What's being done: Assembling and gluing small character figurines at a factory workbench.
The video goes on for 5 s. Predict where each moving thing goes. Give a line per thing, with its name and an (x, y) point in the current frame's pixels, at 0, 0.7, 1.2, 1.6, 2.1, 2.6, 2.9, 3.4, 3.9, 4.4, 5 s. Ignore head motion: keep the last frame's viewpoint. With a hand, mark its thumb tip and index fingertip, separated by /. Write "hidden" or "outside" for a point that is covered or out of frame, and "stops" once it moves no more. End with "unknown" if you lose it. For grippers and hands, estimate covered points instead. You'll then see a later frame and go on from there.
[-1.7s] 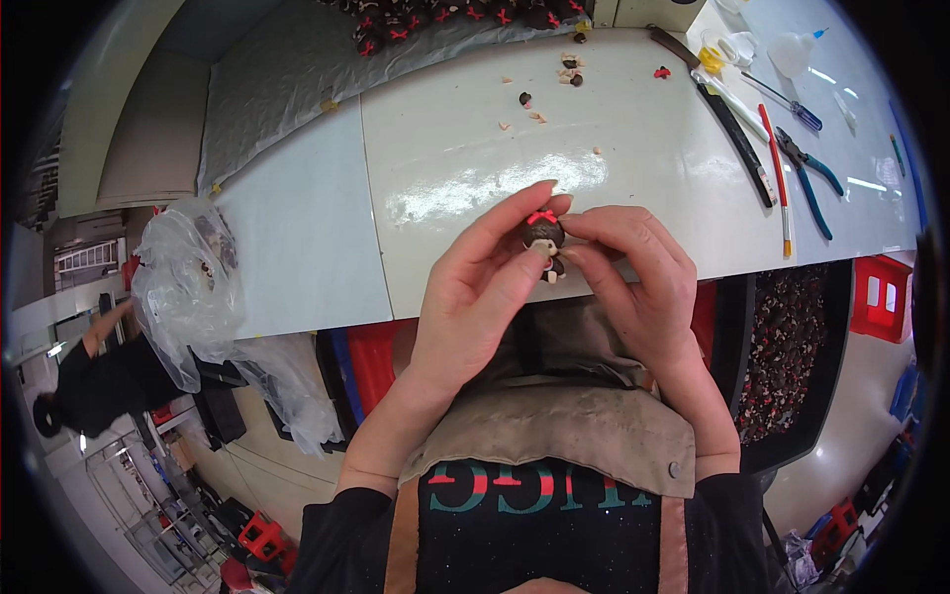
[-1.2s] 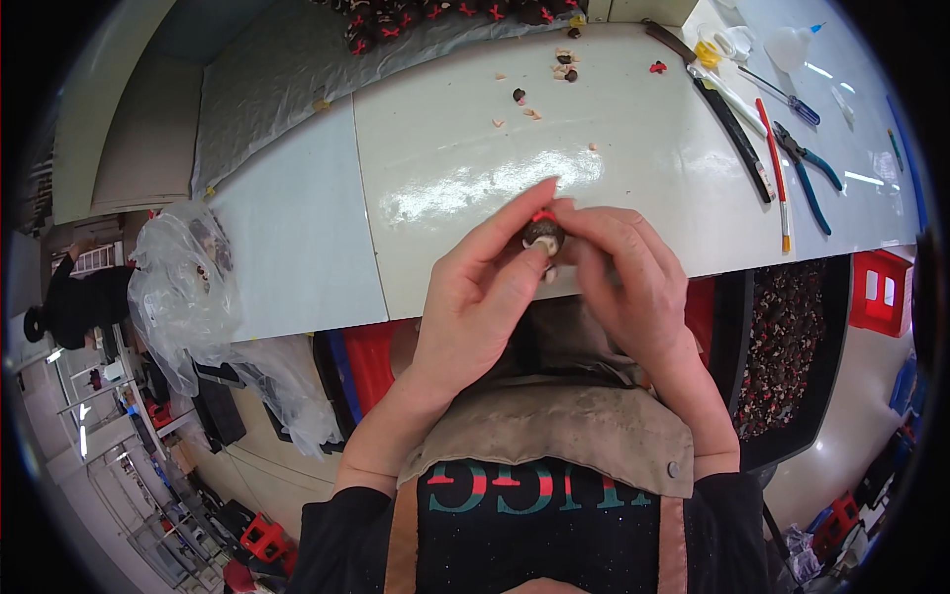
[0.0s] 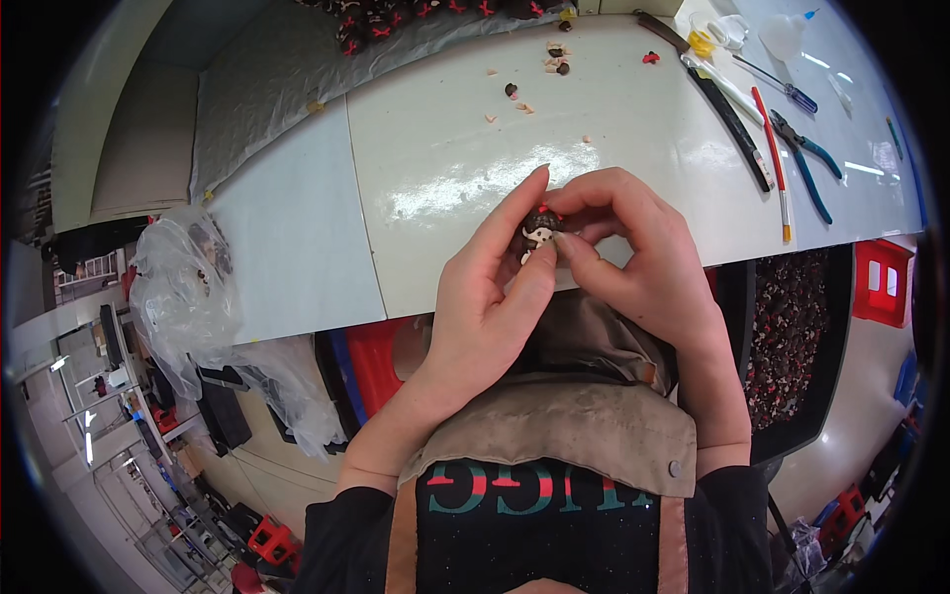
brown figurine with red bow: (539, 235) (546, 237) (541, 255) (541, 245) (531, 229) (516, 241) (511, 237) (505, 239) (489, 238) (484, 231) (492, 237)
white glue bottle with blue needle tip: (781, 37) (781, 37) (781, 37) (781, 37) (781, 37) (788, 39) (807, 46) (790, 216) (684, 245) (676, 251) (651, 255)
left hand: (541, 255)/(543, 180) (553, 256)/(524, 169) (552, 269)/(525, 176) (559, 261)/(537, 177) (512, 221)/(521, 174) (497, 235)/(526, 194) (493, 230)/(515, 186) (483, 232)/(507, 189) (472, 226)/(500, 184) (467, 237)/(494, 171) (477, 237)/(496, 174)
right hand: (575, 241)/(563, 204) (581, 238)/(569, 199) (582, 256)/(550, 224) (590, 244)/(562, 216) (825, 67)/(842, 64) (772, 32)/(797, 41) (790, 35)/(796, 41) (751, 253)/(783, 186) (652, 310)/(691, 223) (653, 317)/(689, 230) (635, 316)/(670, 233)

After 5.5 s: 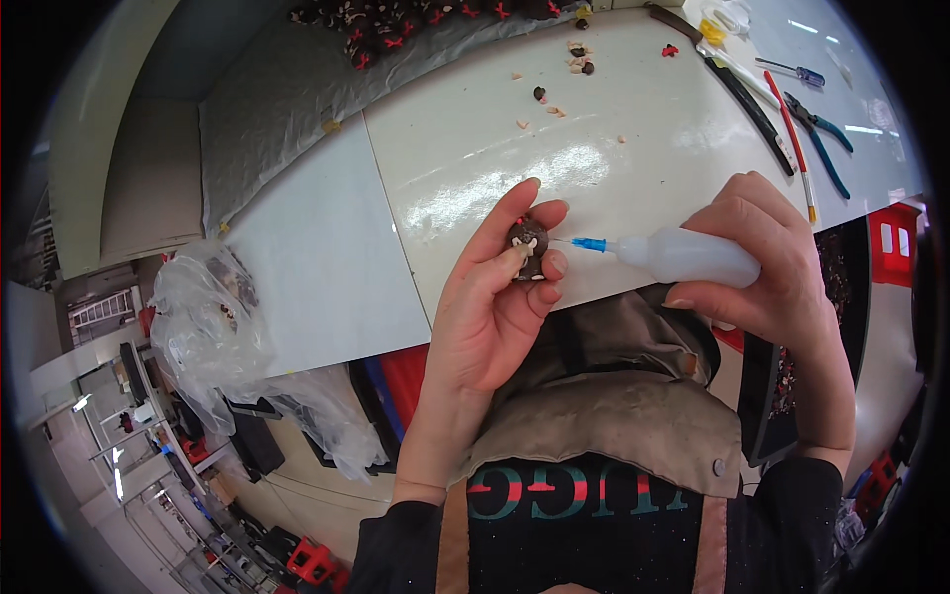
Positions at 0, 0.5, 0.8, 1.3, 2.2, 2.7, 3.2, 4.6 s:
brown figurine with red bow: (528, 248) (528, 248) (528, 250) (542, 237) (573, 200) (600, 244) (597, 256) (616, 260)
white glue bottle with blue needle tip: (683, 257) (673, 260) (664, 259) (674, 258) (771, 240) (787, 16) (790, 25) (790, 25)
left hand: (510, 252)/(523, 184) (507, 251)/(520, 183) (508, 253)/(521, 185) (542, 247)/(529, 179) (593, 233)/(560, 145) (613, 282)/(569, 181) (596, 273)/(574, 197) (613, 245)/(599, 199)
right hand: (676, 299)/(699, 235) (669, 303)/(687, 238) (669, 299)/(684, 237) (669, 286)/(701, 241) (751, 278)/(785, 221) (769, 13)/(785, 9) (632, 289)/(631, 212) (617, 279)/(642, 227)

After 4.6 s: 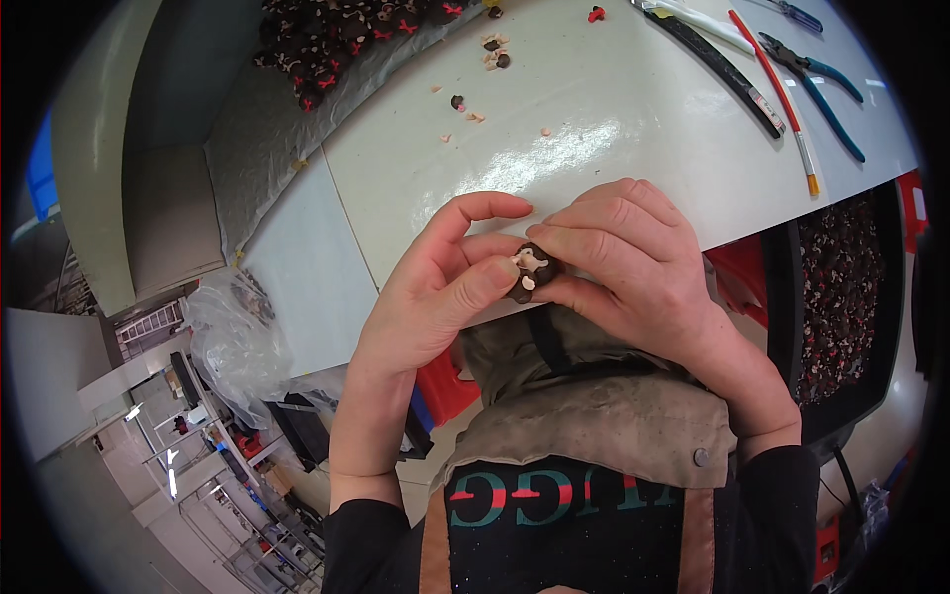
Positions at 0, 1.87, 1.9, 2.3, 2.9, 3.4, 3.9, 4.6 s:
brown figurine with red bow: (531, 270) (539, 263) (535, 262) (526, 261) (535, 245) (532, 249) (532, 254) (520, 245)
left hand: (512, 260)/(520, 204) (567, 305)/(514, 221) (564, 301)/(512, 220) (558, 292)/(516, 223) (483, 262)/(492, 216) (481, 248)/(500, 220) (485, 244)/(507, 225) (464, 260)/(468, 220)
right hand: (546, 286)/(549, 235) (568, 270)/(539, 233) (569, 268)/(539, 232) (573, 277)/(549, 256) (558, 282)/(575, 226) (530, 296)/(571, 247) (522, 303)/(574, 255) (534, 272)/(549, 227)

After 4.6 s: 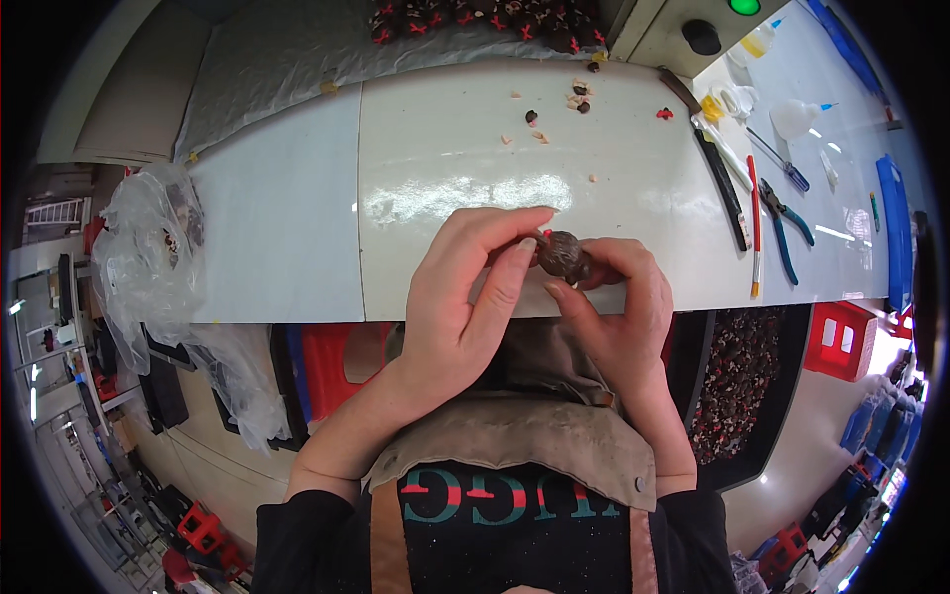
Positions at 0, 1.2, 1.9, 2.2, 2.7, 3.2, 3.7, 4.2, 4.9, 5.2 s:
brown figurine with red bow: (561, 255) (555, 262) (563, 263) (580, 274) (736, 320) hidden hidden hidden hidden hidden
brown figurine with red bow: hidden hidden hidden hidden hidden hidden outside (549, 269) (537, 271) (537, 270)
left hand: (517, 249)/(538, 216) (537, 240)/(561, 210) (548, 232)/(559, 226) (573, 236)/(579, 244) (546, 230)/(551, 219) (456, 117)/(461, 96) outside (523, 244)/(537, 237) (513, 232)/(541, 237) (504, 225)/(544, 238)
right hand: (545, 284)/(585, 251) (543, 310)/(577, 269) (543, 298)/(590, 266) (560, 305)/(600, 270) (729, 325)/(733, 324) (766, 343)/(761, 348) (625, 338)/(631, 323) (567, 299)/(580, 238) (544, 311)/(564, 261) (546, 312)/(566, 266)

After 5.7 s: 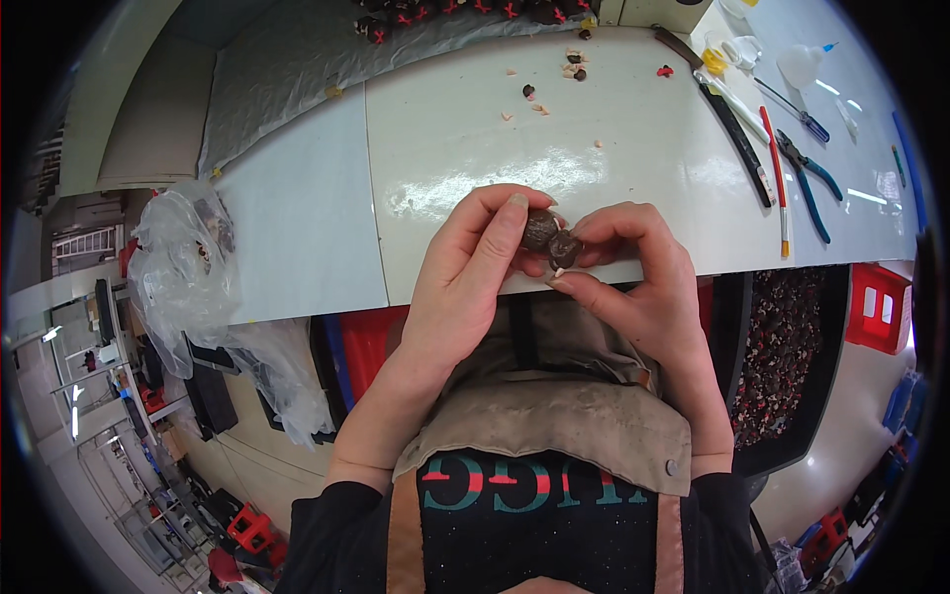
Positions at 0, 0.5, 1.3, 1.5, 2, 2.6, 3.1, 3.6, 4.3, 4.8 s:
left hand: (506, 202)/(543, 205) (529, 225)/(543, 200) (533, 233)/(545, 188) (533, 231)/(542, 189) (522, 231)/(544, 179) (525, 241)/(538, 176) (520, 232)/(550, 188) (515, 230)/(545, 179) (524, 232)/(546, 184) (528, 247)/(537, 190)
right hand: (561, 286)/(584, 231) (566, 286)/(586, 239) (573, 272)/(590, 238) (569, 270)/(592, 239) stops

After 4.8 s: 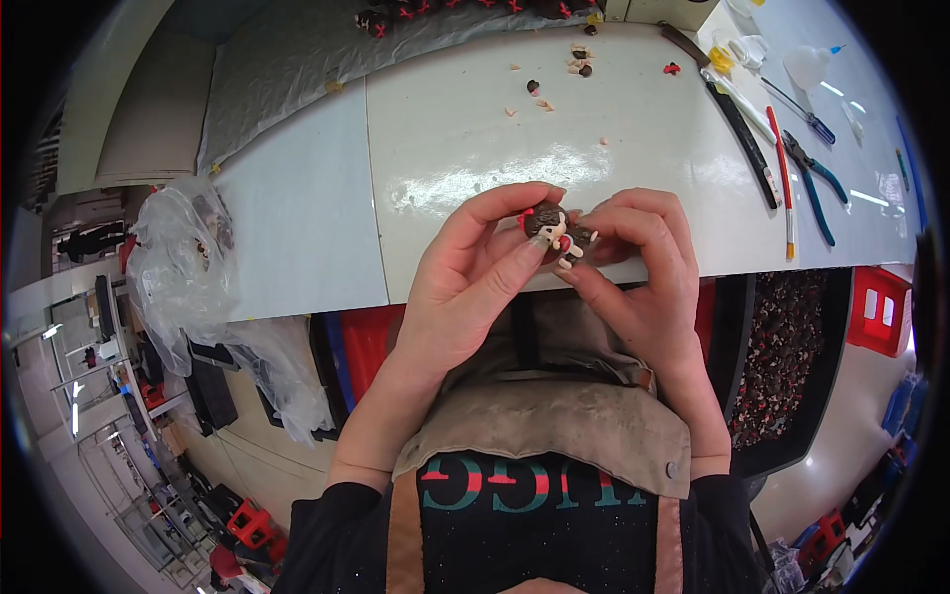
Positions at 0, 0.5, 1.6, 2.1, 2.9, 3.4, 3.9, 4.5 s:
brown figurine with red bow: (557, 235) (553, 236) (550, 241) (563, 240) (549, 226) (548, 254) stops
black utility knife: (745, 143) (745, 143) (745, 143) (745, 143) (724, 126) (708, 165) (662, 268) (639, 262)
left hand: (532, 246)/(541, 187) (537, 252)/(538, 185) (529, 264)/(539, 202) (546, 266)/(557, 195) (556, 257)/(562, 173) (559, 297)/(575, 212) stops
right hand: (566, 267)/(590, 220) (564, 263)/(582, 219) (567, 262)/(590, 226) (568, 267)/(595, 232) (746, 153)/(739, 116) (730, 190)/(714, 149) (672, 278)/(654, 237) (653, 277)/(626, 229)

